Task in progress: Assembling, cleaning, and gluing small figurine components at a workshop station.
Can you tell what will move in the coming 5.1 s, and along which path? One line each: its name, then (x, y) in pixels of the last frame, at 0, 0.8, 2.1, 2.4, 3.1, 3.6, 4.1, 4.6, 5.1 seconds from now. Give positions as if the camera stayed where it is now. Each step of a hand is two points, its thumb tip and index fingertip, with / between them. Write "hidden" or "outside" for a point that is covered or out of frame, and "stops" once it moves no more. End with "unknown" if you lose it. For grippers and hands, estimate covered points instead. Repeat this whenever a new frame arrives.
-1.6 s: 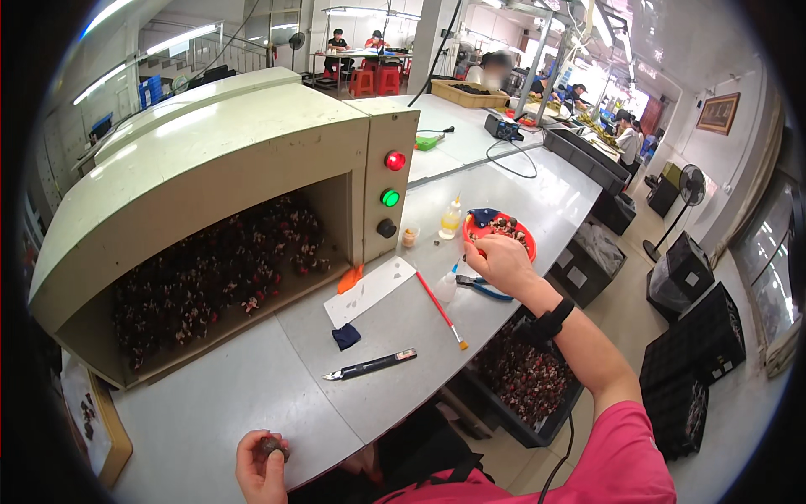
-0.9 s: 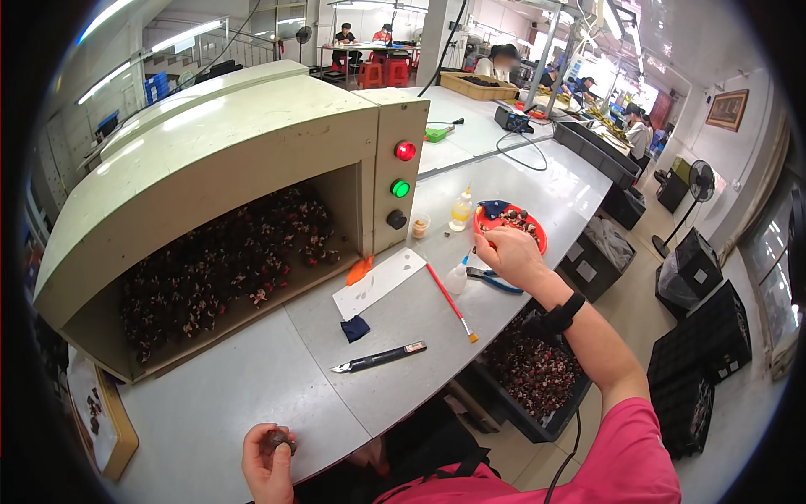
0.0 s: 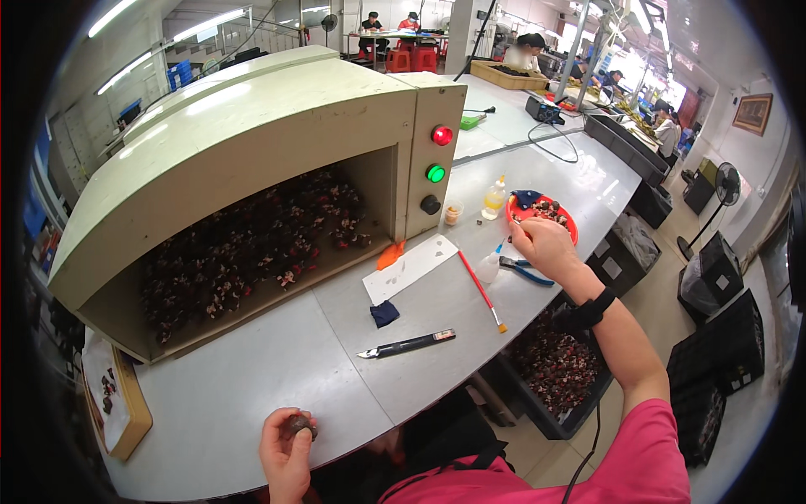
round brown figurine head: (296, 427) (296, 428) (295, 429) (296, 429) (295, 429) (295, 430) (288, 431) (286, 432) (331, 438)
left hand: (305, 431)/(293, 412) (303, 432)/(294, 412) (306, 432)/(294, 413) (306, 432)/(294, 413) (306, 432)/(294, 414) (305, 432)/(294, 412) (303, 432)/(291, 414) (304, 431)/(291, 413) (333, 440)/(323, 422)
right hand: (512, 229)/(526, 244) (510, 229)/(523, 244) (511, 223)/(523, 238) (511, 225)/(521, 239) (511, 224)/(521, 238) (513, 249)/(519, 236) (483, 282)/(493, 273) (485, 282)/(494, 272) (505, 292)/(513, 270)

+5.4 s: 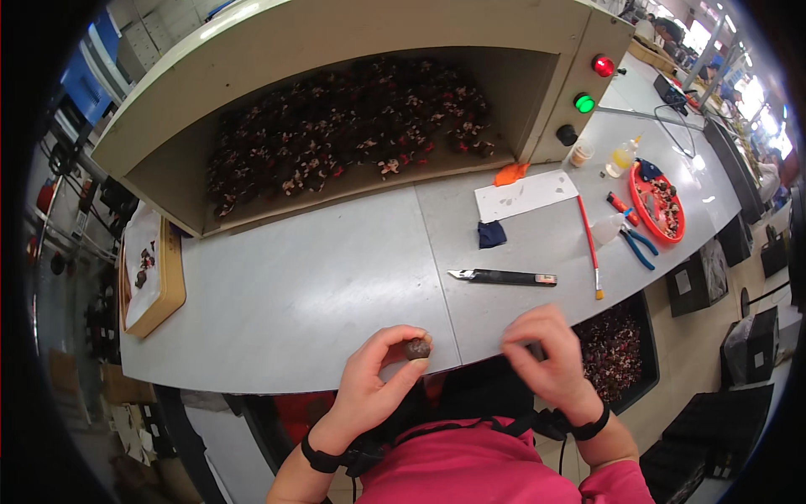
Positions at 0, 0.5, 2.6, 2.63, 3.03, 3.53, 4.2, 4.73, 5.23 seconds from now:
round brown figurine head: (417, 349) (421, 354) (155, 247) stops
left hand: (420, 365)/(420, 336) (431, 365)/(423, 335) (262, 419)/(262, 402) (251, 419)/(250, 402) (181, 393)/(182, 385) (174, 370)/(167, 356) (171, 377)/(165, 363) (146, 378)/(133, 366) (158, 362)/(141, 351)
right hand: (506, 349)/(513, 336) (432, 375)/(441, 347) (423, 442)/(418, 431) (419, 441)/(414, 431) (339, 384)/(351, 347) (361, 380)/(354, 326) (321, 345)/(327, 297) (341, 356)/(346, 316) (124, 145)/(128, 149)

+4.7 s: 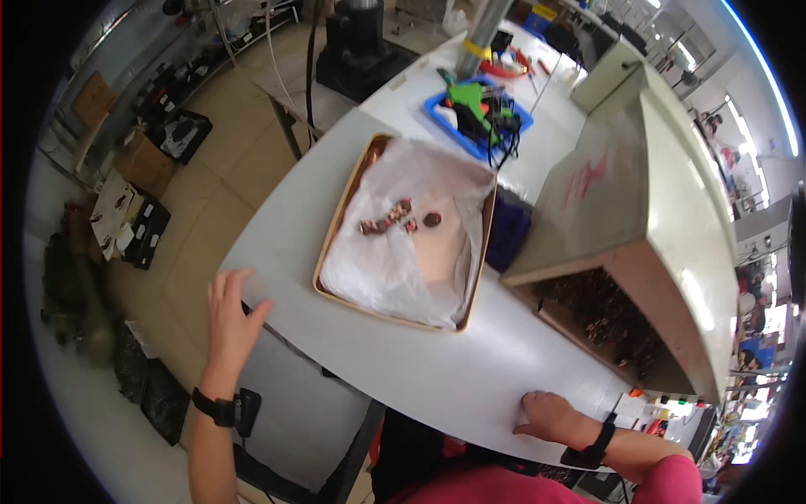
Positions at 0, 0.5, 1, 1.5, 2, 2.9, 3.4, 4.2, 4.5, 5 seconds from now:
small clear dropper bottle: hidden hidden hidden hidden hidden (544, 439) (548, 450) (550, 476) (560, 483) (552, 464)
small white bottle cap: hidden hidden hidden hidden hidden (558, 435) (548, 454) (548, 474) (560, 479) (551, 461)
left hand: (263, 310)/(252, 285) (279, 285)/(250, 243) (275, 301)/(243, 257) unknown
right hand: (515, 430)/(530, 407) (495, 70)/(488, 74) (523, 82)/(523, 83) (495, 72)/(504, 74) (526, 76)/(527, 81) (542, 454)/(536, 439) (549, 457)/(547, 445) (549, 484)/(549, 470) (558, 491)/(561, 473) (545, 472)/(547, 453)

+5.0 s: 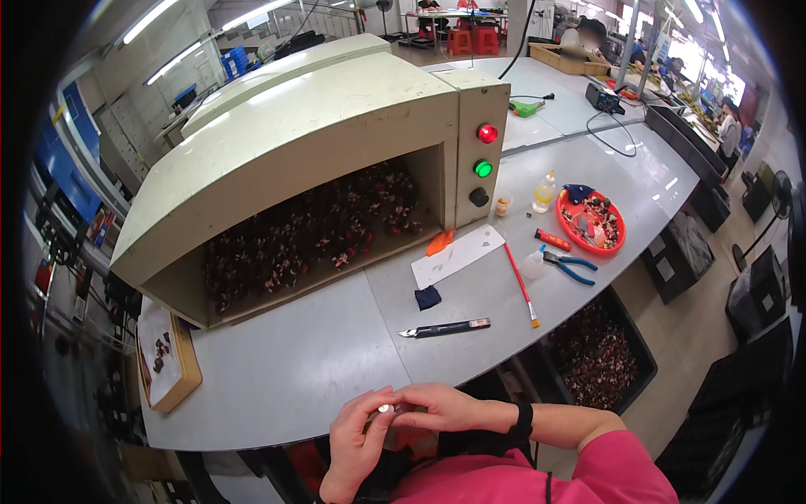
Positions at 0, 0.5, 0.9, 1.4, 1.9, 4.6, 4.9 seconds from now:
small clear dropper bottle: (393, 409) (390, 404) (392, 405) (397, 404) (398, 403) (389, 387) (404, 386)
small white bottle cap: (383, 408) (376, 404) (377, 408) (381, 407) hidden (293, 382) (293, 382)
left hand: (390, 410)/(390, 398) (384, 410)/(375, 396) (385, 411)/(380, 395) (389, 409)/(382, 398) (391, 411)/(386, 399) outside (436, 498)/(476, 447)
right hand: (399, 423)/(379, 403) (392, 418)/(375, 397) (391, 419)/(377, 399) (388, 418)/(374, 400) (387, 416)/(376, 399) (386, 401)/(380, 384) (406, 401)/(401, 386)

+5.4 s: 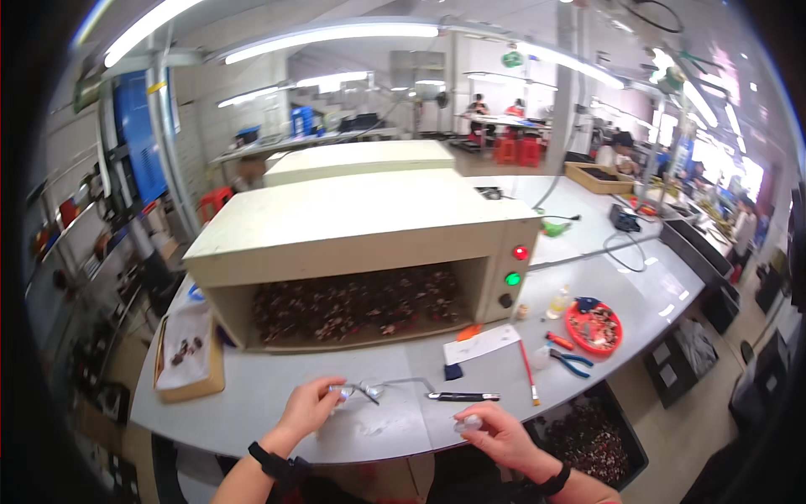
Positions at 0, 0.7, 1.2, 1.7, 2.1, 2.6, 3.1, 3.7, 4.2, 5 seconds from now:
small clear dropper bottle: (469, 425) hidden hidden hidden hidden hidden hidden hidden (483, 389) hidden
thin-framed eyeglasses: (365, 391) (396, 379) stops
left hand: (340, 392)/(346, 381) (342, 401)/(344, 374) (286, 411)/(282, 395) (285, 413)/(283, 398) (286, 413)/(284, 399) (285, 416)/(284, 406) (285, 414)/(283, 402) (284, 412)/(282, 400) (288, 416)/(285, 407) (346, 422)/(345, 398)

